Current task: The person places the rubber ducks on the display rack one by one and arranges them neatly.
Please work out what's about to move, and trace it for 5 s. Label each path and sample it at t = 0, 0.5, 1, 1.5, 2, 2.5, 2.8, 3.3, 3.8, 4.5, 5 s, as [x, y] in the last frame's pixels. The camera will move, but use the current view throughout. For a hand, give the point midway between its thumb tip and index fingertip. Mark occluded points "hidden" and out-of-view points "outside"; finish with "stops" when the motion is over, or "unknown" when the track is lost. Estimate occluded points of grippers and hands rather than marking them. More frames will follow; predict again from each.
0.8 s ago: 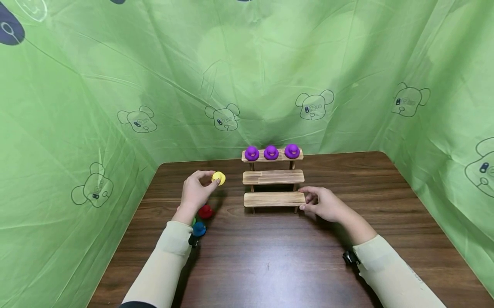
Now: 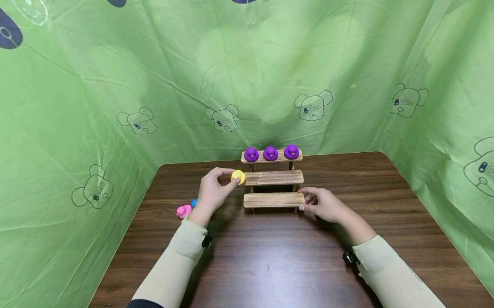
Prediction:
yellow rubber duck: [238, 177] [252, 177] [263, 177] [271, 176] [283, 176] [290, 176] stops
left hand: [235, 176] [249, 177] [261, 176] [271, 175] [282, 175] [290, 175] [293, 175] [294, 175] [294, 174] [287, 177] [273, 177]

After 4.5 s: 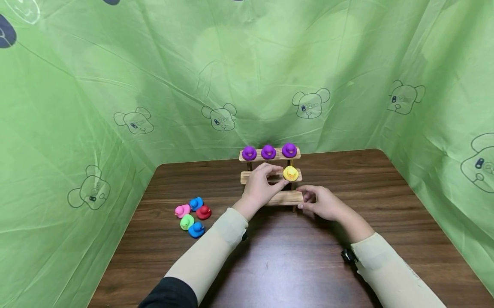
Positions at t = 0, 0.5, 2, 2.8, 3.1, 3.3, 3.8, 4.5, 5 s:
left hand: [284, 176] [271, 176] [207, 181] [197, 198] [196, 200] [195, 202] [192, 204] [193, 201] [191, 196]

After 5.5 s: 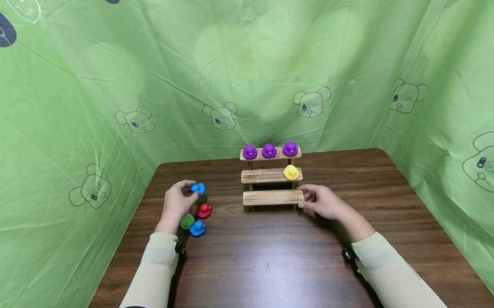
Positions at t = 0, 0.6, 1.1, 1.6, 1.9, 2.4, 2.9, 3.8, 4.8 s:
blue rubber duck: [198, 189] [208, 182] [219, 179] [234, 177] [244, 176] [256, 174] [266, 172] [271, 173] [271, 173]
left hand: [195, 189] [204, 181] [216, 178] [232, 176] [241, 174] [255, 172] [265, 171] [271, 172] [267, 173]

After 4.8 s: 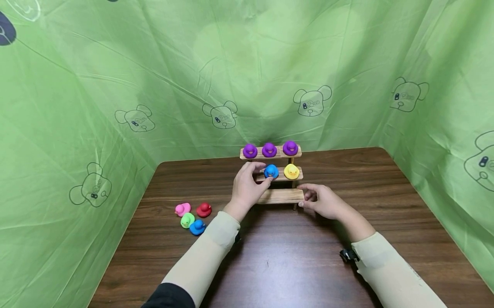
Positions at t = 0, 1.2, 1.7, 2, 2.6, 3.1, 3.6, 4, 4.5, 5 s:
pink rubber duck: [183, 209] [183, 209] [183, 209] [183, 209] [183, 209] [183, 209] [183, 208] [182, 206] [182, 201] [185, 196]
left hand: [267, 172] [223, 174] [197, 180] [187, 188] [178, 201] [179, 207] [180, 209] [179, 206] [178, 201] [182, 195]

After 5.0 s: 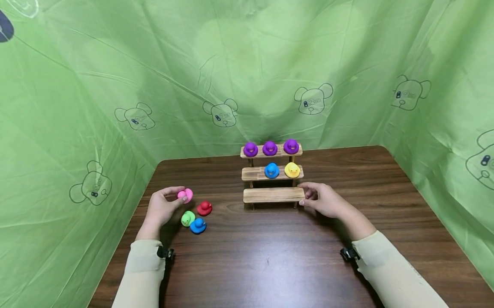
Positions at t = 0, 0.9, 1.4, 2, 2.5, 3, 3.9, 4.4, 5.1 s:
pink rubber duck: [185, 195] [204, 185] [216, 181] [233, 175] [244, 172] [251, 172] stops
left hand: [182, 194] [202, 184] [214, 179] [232, 173] [244, 170] [252, 169] [253, 170] [249, 171] [226, 177]

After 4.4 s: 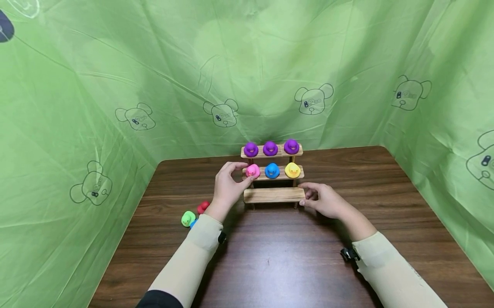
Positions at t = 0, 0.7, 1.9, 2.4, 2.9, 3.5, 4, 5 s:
green rubber duck: [188, 218] [188, 218] [188, 218] [188, 218] [188, 219] [187, 218] [186, 214] [208, 200]
left hand: [249, 172] [226, 177] [188, 202] [189, 214] [187, 218] [185, 219] [185, 215] [207, 202]

